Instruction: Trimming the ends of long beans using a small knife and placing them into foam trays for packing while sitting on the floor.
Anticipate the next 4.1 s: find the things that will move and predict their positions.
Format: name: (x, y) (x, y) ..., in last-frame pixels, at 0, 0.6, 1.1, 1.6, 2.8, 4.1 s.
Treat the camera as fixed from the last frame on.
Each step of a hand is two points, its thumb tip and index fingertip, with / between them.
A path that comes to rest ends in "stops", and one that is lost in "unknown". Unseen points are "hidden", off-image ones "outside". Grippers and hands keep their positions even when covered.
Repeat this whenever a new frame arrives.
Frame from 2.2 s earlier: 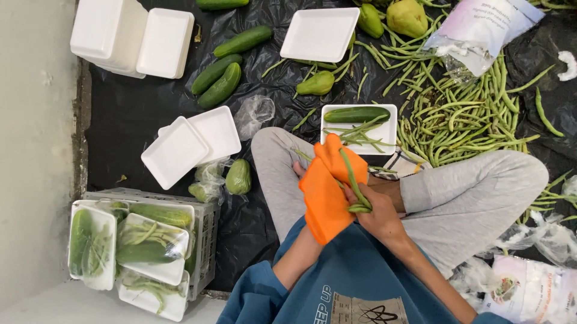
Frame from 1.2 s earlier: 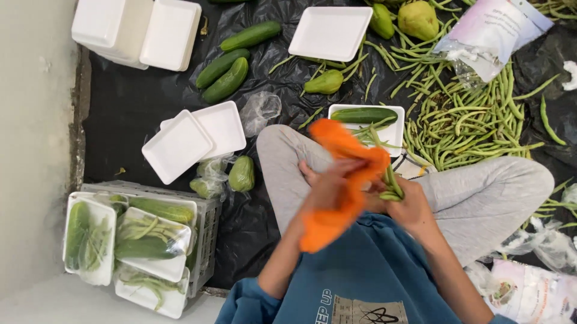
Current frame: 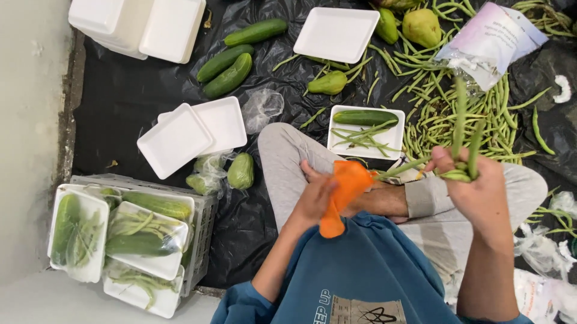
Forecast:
orange cloth: (346, 189) (345, 147) (368, 147) (339, 138) (369, 193) (337, 174)
handful of green beans: (460, 151) (371, 175) (357, 184) (350, 192) (385, 170) (389, 181)
left hand: (330, 183)/(336, 187) (334, 167)/(339, 152) (332, 152)/(344, 150) (310, 141)/(295, 153) (363, 182)/(369, 184) (330, 162)/(326, 154)
right hand: (437, 158)/(429, 164) (354, 176)/(358, 173) (356, 192)/(354, 179) (350, 205)/(351, 185) (374, 184)/(381, 196) (375, 200)/(380, 173)

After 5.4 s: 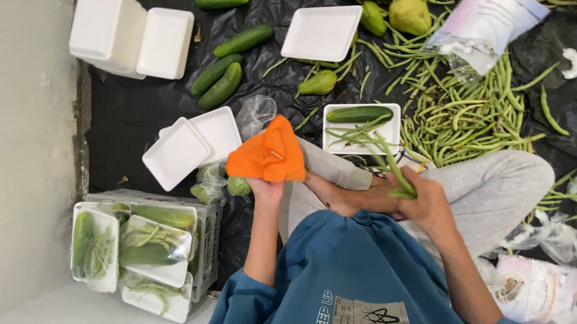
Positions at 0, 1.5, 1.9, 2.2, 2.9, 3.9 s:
orange cloth: (269, 155) (318, 159) (284, 149) (280, 153) (368, 193) (365, 201)
handful of green beans: (398, 176) (341, 199) (351, 208) (379, 190) (391, 174) (467, 137)
left hand: (269, 147)/(266, 144) (324, 164)/(324, 150) (301, 156)/(305, 142) (298, 167)/(305, 151) (363, 192)/(368, 166) (361, 200)/(364, 176)
right hand: (395, 202)/(393, 171) (338, 205)/(337, 199) (349, 219)/(346, 210) (377, 201)/(367, 187) (377, 183)/(373, 178) (433, 138)/(442, 129)

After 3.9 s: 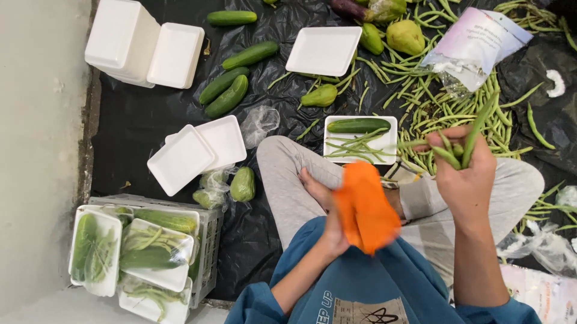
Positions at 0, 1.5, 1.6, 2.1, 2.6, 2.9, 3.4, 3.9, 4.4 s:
orange cloth: (364, 207) (302, 157) (293, 150) (373, 196) (370, 205) (370, 212) (342, 194) (350, 188) (326, 170)
handful of green beans: (460, 146) (364, 215) (374, 215) (389, 198) (393, 186) (408, 181) (394, 194) (355, 202) (345, 211)
left hand: (361, 206)/(363, 183) (297, 160)/(301, 152) (296, 162)/(301, 155) (362, 187)/(378, 190) (362, 184)/(370, 194) (360, 190)/(366, 199) (338, 184)/(336, 172) (338, 173)/(304, 171) (302, 155)/(294, 156)
right hand: (429, 147)/(436, 138) (369, 225)/(363, 223) (379, 230)/(370, 219) (376, 200)/(376, 206) (379, 188)/(381, 194) (395, 186)/(394, 181) (381, 199)/(382, 186) (362, 216)/(359, 213) (358, 222)/(351, 213)

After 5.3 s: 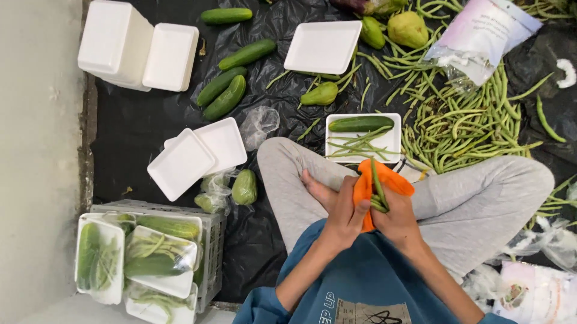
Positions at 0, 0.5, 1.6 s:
orange cloth: (374, 187) (366, 208) (345, 169)
handful of green beans: (379, 192) (391, 181) (355, 201)
left hand: (369, 197)/(373, 183) (367, 195)/(368, 192) (323, 161)/(309, 167)
right hand: (372, 200)/(370, 195) (378, 179)/(382, 187) (366, 215)/(358, 194)

